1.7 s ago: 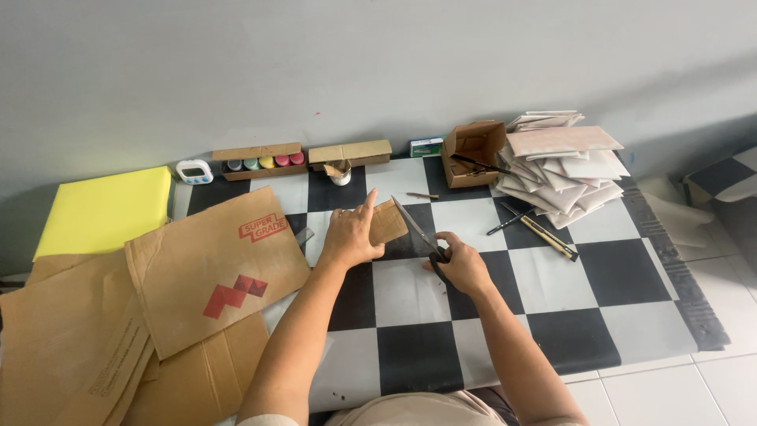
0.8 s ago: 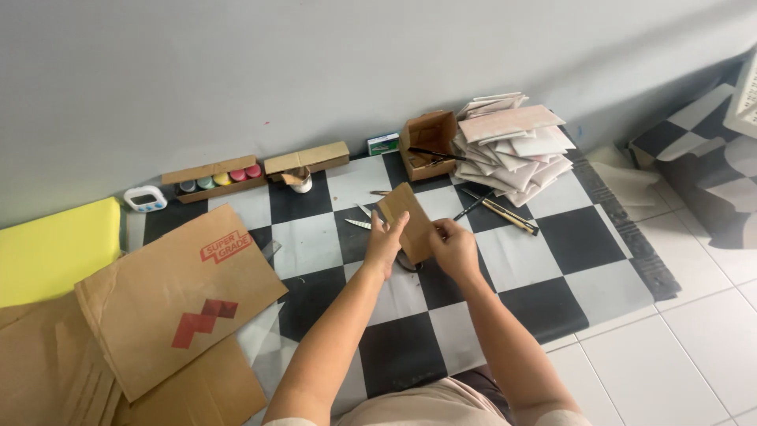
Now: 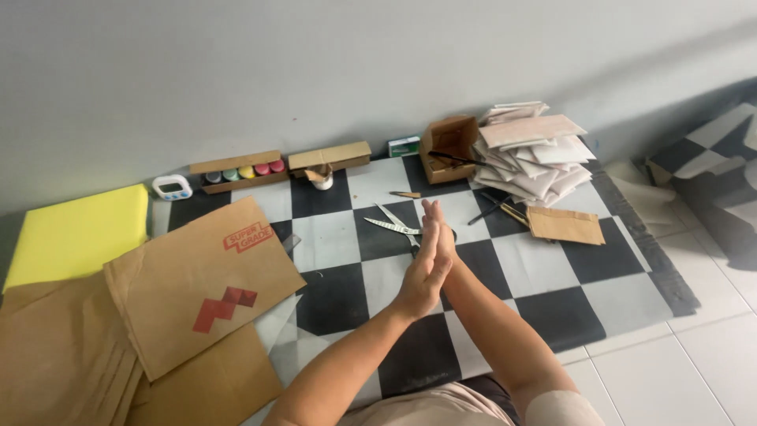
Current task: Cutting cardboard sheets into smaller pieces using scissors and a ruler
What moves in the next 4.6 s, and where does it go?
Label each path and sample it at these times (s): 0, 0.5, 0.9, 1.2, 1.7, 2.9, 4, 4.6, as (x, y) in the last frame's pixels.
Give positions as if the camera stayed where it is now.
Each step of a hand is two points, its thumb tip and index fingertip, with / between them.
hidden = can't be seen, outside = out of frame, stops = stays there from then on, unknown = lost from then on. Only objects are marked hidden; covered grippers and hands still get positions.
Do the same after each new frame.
black-handled scissors: (406, 231) (405, 232) (404, 231) (409, 234) (458, 234) (476, 227) stops
cardboard sheet with red logo: (203, 284) (210, 282) (222, 280) (274, 234) (331, 189) (399, 267) stops
clear plastic ruler: (290, 243) (290, 243) (290, 243) (290, 243) (290, 243) (261, 273) (389, 235) (393, 235)
black pen: (486, 212) (486, 212) (486, 212) (486, 212) (486, 212) (476, 218) (457, 227) (449, 232)
left hand: (448, 256)/(437, 217) (169, 266)/(127, 264) (137, 287)/(129, 292) (184, 245)/(183, 245) (279, 231)/(280, 228) (272, 267)/(255, 257) (324, 241)/(324, 222) (342, 259)/(338, 227)
right hand: (435, 211)/(423, 203) (420, 249)/(420, 226) (426, 258)/(421, 230) (430, 256)/(429, 231) (474, 253)/(477, 238) (482, 221)/(472, 217) (452, 232)/(451, 222) (448, 239)/(437, 227)

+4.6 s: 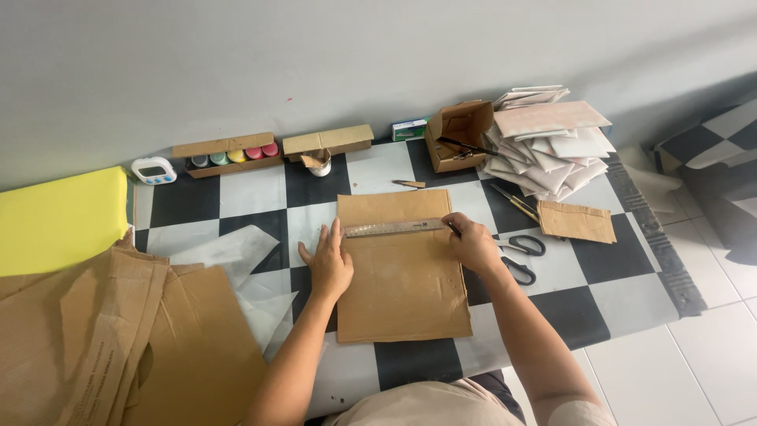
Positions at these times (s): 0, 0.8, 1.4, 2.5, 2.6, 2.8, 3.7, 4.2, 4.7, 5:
black pen: (455, 228) (468, 232) (470, 232) (405, 213) (379, 215) (369, 219) (452, 209) (469, 208) (484, 203) (430, 204)
left hand: (341, 253)/(336, 220) (349, 263)/(342, 227) (353, 259)/(359, 230) (405, 265)/(403, 250) (406, 266)/(402, 249) (408, 268)/(402, 250) (411, 271)/(404, 245) (423, 279)/(405, 242) (422, 281)/(404, 242) (405, 258)/(400, 239)
right hand: (454, 236)/(443, 222) (468, 242)/(456, 227) (469, 245)/(457, 230) (399, 218)/(400, 210) (377, 221)/(375, 214) (365, 224)/(364, 219) (447, 220)/(441, 214) (461, 220)/(457, 214) (475, 214)/(470, 207) (421, 205)/(415, 204)

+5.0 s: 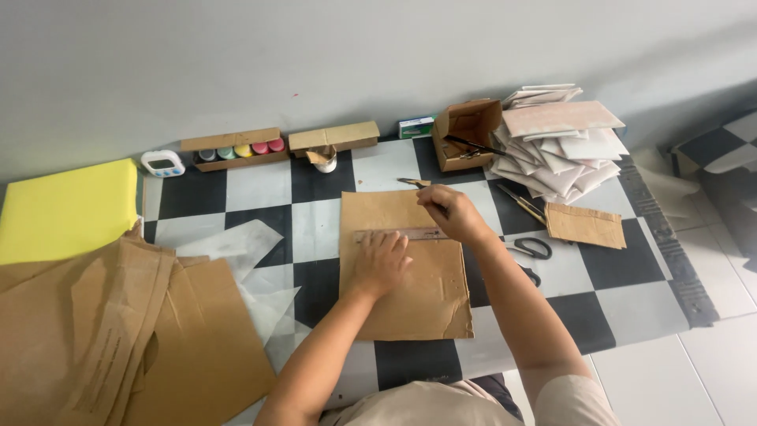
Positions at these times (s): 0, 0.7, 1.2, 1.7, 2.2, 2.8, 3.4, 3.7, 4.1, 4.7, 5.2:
black-handled scissors: (511, 247) (511, 247) (511, 247) (511, 247) (511, 247) (511, 247) (511, 247) (511, 247) (508, 255) (457, 301) (406, 280)
cardboard sheet with red logo: (409, 266) (409, 266) (409, 266) (409, 266) (366, 279) (360, 296) (385, 148) (349, 182) (330, 166) (312, 161) (305, 152)
clear plastic ruler: (406, 234) (391, 236) (385, 231) (390, 237) (300, 250) (289, 251) (270, 295) stops
black pen: (434, 204) (457, 233) (447, 223) (476, 216) (470, 228) stops
left hand: (409, 257)/(405, 238) (339, 238)/(328, 233) (346, 242)/(346, 228) (377, 234)/(372, 228) (310, 245)/(312, 244) (296, 241)/(289, 234) (388, 250)/(372, 239) (368, 232)/(373, 229) (365, 221)/(374, 219) (351, 217)/(358, 215) (336, 209)/(340, 206)
right hand: (427, 204)/(420, 203) (449, 233)/(454, 229) (439, 211)/(440, 208) (464, 245)/(468, 237) (429, 246)/(439, 228) (421, 242)/(426, 241) (464, 206)/(466, 208) (484, 230)/(483, 222) (520, 276)/(514, 252) (478, 310)/(466, 284) (420, 300)/(400, 268)

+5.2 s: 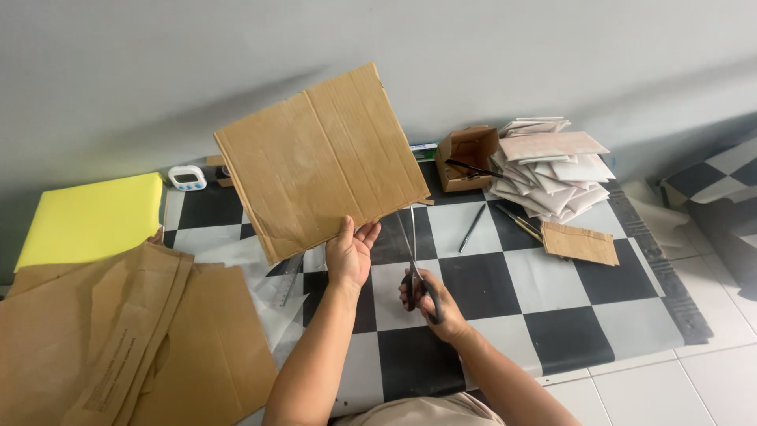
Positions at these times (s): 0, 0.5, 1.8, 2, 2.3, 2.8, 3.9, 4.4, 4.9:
black-handled scissors: (414, 265) (403, 263) (409, 252) (408, 252) (409, 250) (416, 248) (424, 243) stops
cardboard sheet with red logo: (322, 163) (322, 172) (344, 175) (342, 175) (344, 176) (356, 183) (373, 192) (379, 192) (374, 189)
left hand: (347, 214)/(351, 212) (353, 218)/(352, 209) (370, 227)/(369, 218) (369, 226)/(368, 216) (371, 225)/(370, 215) (381, 237)/(373, 232) (392, 243)/(390, 252) (392, 244)/(389, 252) (395, 237)/(386, 233)
right hand: (424, 298)/(405, 273) (393, 284)/(393, 264) (404, 276)/(398, 261) (402, 278)/(399, 263) (400, 277)/(401, 265) (406, 272)/(405, 262) (412, 264)/(415, 274) stops

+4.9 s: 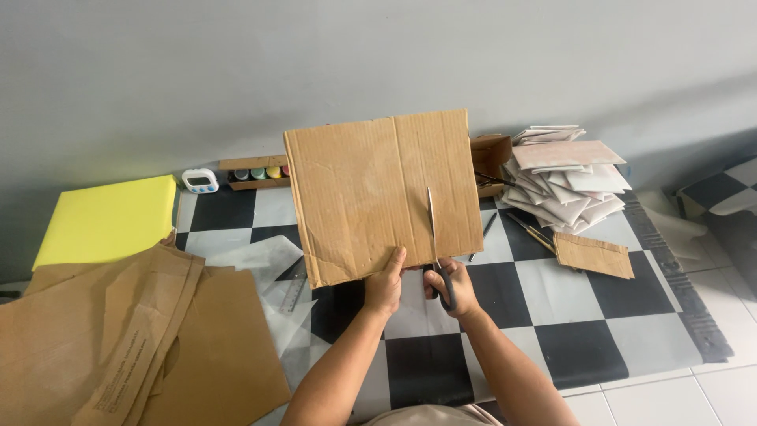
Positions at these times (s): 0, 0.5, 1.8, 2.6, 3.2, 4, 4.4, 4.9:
black-handled scissors: (435, 251) (434, 252) (427, 242) (432, 240) (435, 245) (442, 237) stops
cardboard sheet with red logo: (384, 196) (386, 197) (378, 210) (385, 213) (387, 216) (395, 221) (400, 224) (399, 229)
left hand: (405, 245)/(396, 241) (403, 254)/(387, 241) (394, 259)/(394, 258) (405, 262)/(407, 257) (406, 265)/(406, 258) (412, 271)/(413, 269) (416, 275)/(416, 271) (413, 279)/(422, 280)
right hand: (421, 270)/(426, 279) (416, 270)/(423, 284) (423, 258)/(420, 265) (420, 263)/(420, 255) (420, 264)/(422, 260) (425, 257)/(428, 249) stops

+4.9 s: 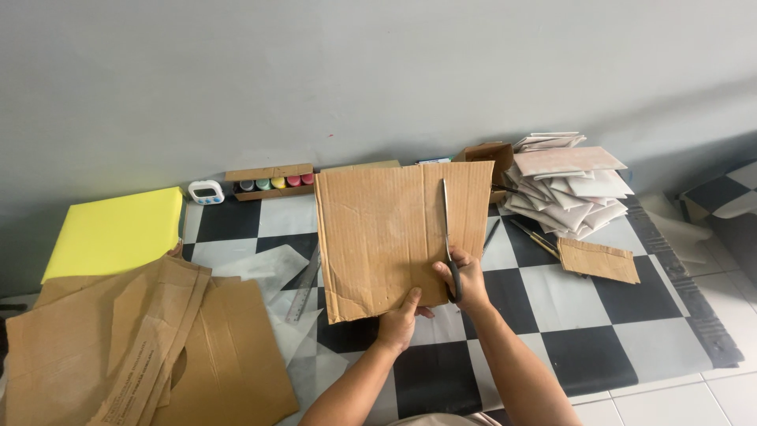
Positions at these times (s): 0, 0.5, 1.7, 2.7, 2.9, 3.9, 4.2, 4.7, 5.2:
black-handled scissors: (448, 240) (452, 238) (487, 222) (454, 248) (435, 250) (490, 255) stops
cardboard sheet with red logo: (403, 238) (403, 245) (334, 271) (310, 272) (307, 271) (391, 290) (392, 294) stops
long cardboard strip: hidden hidden (447, 249) (358, 246) (349, 259) (433, 305) (430, 305) (429, 299) (383, 291)
left hand: (417, 287)/(426, 288) (421, 295)/(427, 295) (373, 290)/(387, 283) (371, 267)/(343, 255) (357, 287)/(318, 263) (307, 268)/(297, 262) (383, 291)/(373, 265) (422, 341)/(411, 278) (370, 295)/(360, 260)
right hand: (433, 263)/(433, 256) (436, 260)/(436, 254) (470, 238)/(474, 229) (445, 277)/(457, 257) (435, 281)/(446, 252) (500, 273)/(508, 252) (445, 293)/(450, 272) (447, 275)/(456, 254) (394, 273)/(402, 255)

